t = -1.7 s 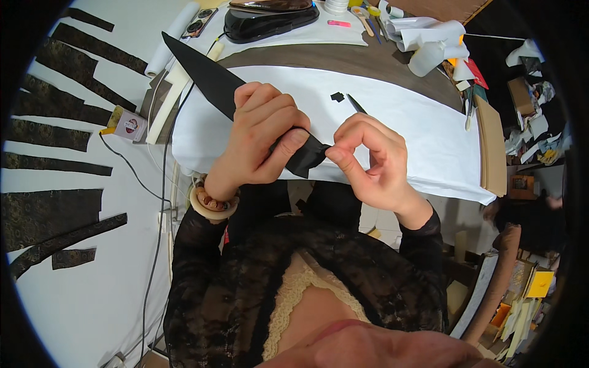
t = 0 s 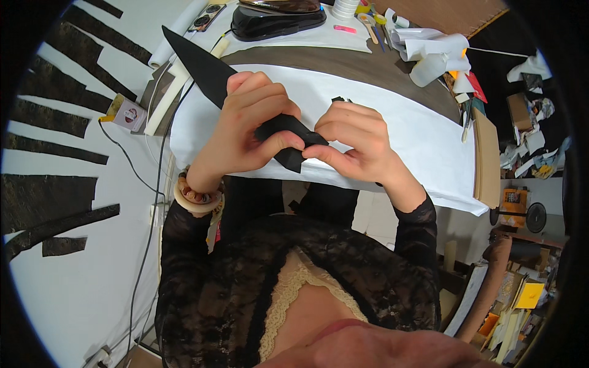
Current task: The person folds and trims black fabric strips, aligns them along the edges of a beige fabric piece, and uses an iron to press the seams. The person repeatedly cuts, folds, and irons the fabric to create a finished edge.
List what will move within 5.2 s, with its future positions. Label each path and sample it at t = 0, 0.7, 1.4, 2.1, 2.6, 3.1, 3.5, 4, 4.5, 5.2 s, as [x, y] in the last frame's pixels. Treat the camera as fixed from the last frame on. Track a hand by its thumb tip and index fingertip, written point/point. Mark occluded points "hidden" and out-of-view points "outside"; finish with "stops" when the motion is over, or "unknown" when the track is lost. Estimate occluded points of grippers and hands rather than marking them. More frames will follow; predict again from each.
black fabric-covered beige panel: [247, 110] [238, 107] [240, 99] [246, 102] [250, 106] [253, 106] [247, 110] [248, 105] [221, 114] [151, 124]
large black tailor's scissors: [360, 134] [360, 134] [360, 134] [360, 134] [360, 134] [360, 134] [360, 134] [375, 139] [393, 148] [350, 196]
left hand: [305, 149]/[288, 120] [305, 147]/[290, 124] [299, 147]/[293, 123] [304, 142]/[288, 124] [303, 138]/[288, 122] [307, 152]/[287, 124] [301, 144]/[281, 129] [297, 86]/[283, 96] [287, 53]/[254, 84] [237, 73]/[196, 99]
right hand: [306, 154]/[325, 141] [314, 143]/[332, 145] [313, 142]/[323, 137] [320, 132]/[323, 131] [292, 158]/[307, 132] [298, 141]/[304, 132] [328, 135]/[327, 119] [383, 172]/[390, 159] [390, 188]/[399, 172] [394, 237]/[362, 205]

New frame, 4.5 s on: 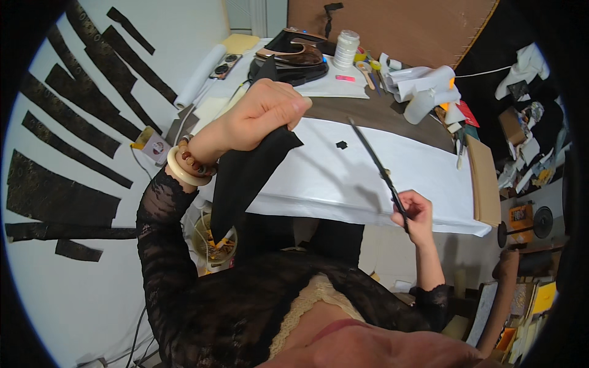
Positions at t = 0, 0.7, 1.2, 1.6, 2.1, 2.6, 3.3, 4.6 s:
black fabric-covered beige panel: [253, 147] [204, 146] [209, 131] [203, 119] [211, 117] [214, 125] [225, 145] [280, 145]
large black tailor's scissors: [387, 178] [345, 203] [340, 206] [336, 213] [339, 213] [343, 207] [377, 164] [386, 170]
left hand: [300, 105]/[276, 127] [269, 118]/[237, 135] [257, 133]/[228, 140] [250, 151]/[229, 153] [253, 153]/[233, 150] [274, 144]/[239, 144] [255, 113]/[221, 126] [216, 64]/[242, 59]
right hand: [388, 215]/[395, 200] [390, 245]/[362, 224] [385, 245]/[365, 226] [392, 244]/[365, 231] [388, 248]/[369, 228] [387, 248]/[372, 224] [387, 192]/[392, 182] [326, 169]/[327, 148]

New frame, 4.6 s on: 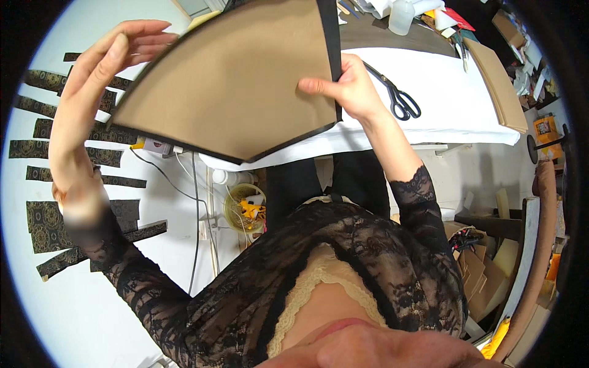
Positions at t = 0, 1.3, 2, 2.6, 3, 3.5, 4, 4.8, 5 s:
black fabric-covered beige panel: [244, 83] [269, 130] [263, 136] [258, 144] [251, 149] [250, 151] [259, 148] [266, 155] [269, 157]
left hand: [123, 40]/[161, 27] [287, 92]/[276, 74] [307, 107]/[302, 96] [305, 105]/[301, 106] [308, 113]/[300, 110] [309, 119]/[303, 113] [309, 128]/[306, 110] [271, 148]/[270, 136] [276, 151]/[274, 135]
right hand: [300, 88]/[297, 70] [293, 131]/[291, 124] [309, 116]/[313, 103] [314, 125]/[332, 101] [320, 126]/[325, 116] [326, 128]/[323, 120] [327, 124]/[326, 118] [301, 139]/[292, 122] [305, 140]/[296, 122]

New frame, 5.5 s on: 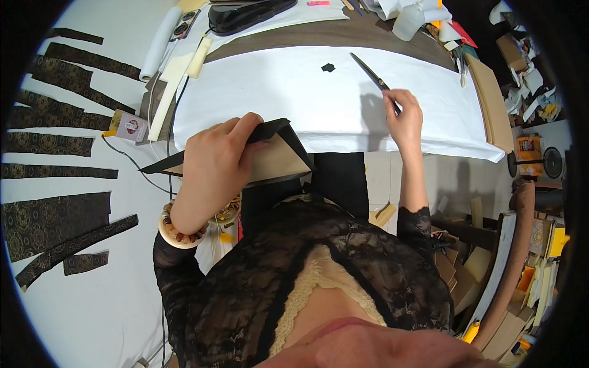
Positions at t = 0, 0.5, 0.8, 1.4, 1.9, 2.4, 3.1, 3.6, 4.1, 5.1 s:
black fabric-covered beige panel: [253, 156] [247, 170] [243, 171] [187, 192] [218, 170] [269, 63] [253, 60] [245, 55] [212, 47] [173, 68]
large black tailor's scissors: [383, 86] [381, 86] [381, 86] [381, 86] [381, 86] [381, 86] [381, 86] [381, 86] [384, 89] [370, 141]
left hand: [255, 145]/[255, 126] [267, 161]/[275, 143] [261, 165]/[275, 146] [180, 220]/[115, 190] [275, 113]/[288, 109] [290, 20]/[275, 43] [304, 31]/[295, 44] [286, 37]/[273, 50] [274, 16]/[270, 24] [251, 44]/[207, 62]
right hand: [386, 98]/[388, 91] [313, 153]/[302, 135] [315, 150]/[301, 143] [258, 166]/[247, 142] [261, 54]/[235, 56] [332, 11]/[324, 0] [327, 85]/[342, 81] [377, 95]/[392, 81] [392, 114]/[396, 102] [422, 183]/[388, 161]

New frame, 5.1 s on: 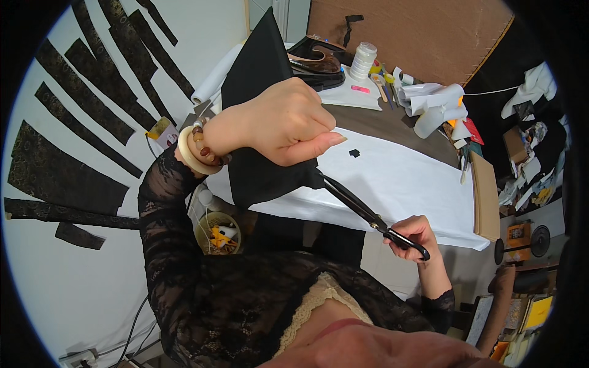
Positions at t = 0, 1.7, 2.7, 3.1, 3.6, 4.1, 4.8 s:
black fabric-covered beige panel: [267, 124] [267, 137] [273, 125] [291, 132] [296, 140] [303, 144] [304, 138]
large black tailor's scissors: [378, 224] [380, 231] [396, 174] [400, 176] [414, 183] stops
left hand: [329, 134]/[295, 133] [322, 165]/[288, 155] [333, 112]/[303, 126] [356, 117]/[332, 129] [355, 133]/[338, 143] [351, 129]/[339, 141] [345, 136]/[334, 145]
right hand: [411, 259]/[388, 240] [412, 253]/[396, 238] [397, 196]/[403, 190] [371, 178]/[382, 156] [354, 171]/[366, 168] [360, 171]/[375, 141] [354, 189]/[366, 190]

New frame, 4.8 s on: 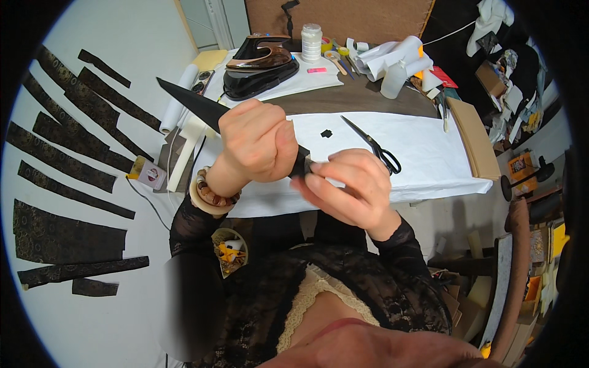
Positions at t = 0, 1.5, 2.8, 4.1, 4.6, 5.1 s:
black fabric-covered beige panel: [248, 138] [249, 143] [257, 149] [273, 172] [270, 173] [266, 164]
left hand: [288, 122]/[281, 134] [296, 146]/[288, 154] [306, 137]/[296, 147] [307, 108]/[295, 130] [298, 94]/[284, 121] [304, 79]/[285, 105]
right hand: [315, 171]/[322, 167] [314, 178]/[313, 174] [313, 188]/[318, 136] [310, 145]/[312, 140] [305, 138]/[314, 140] [303, 142]/[304, 126]

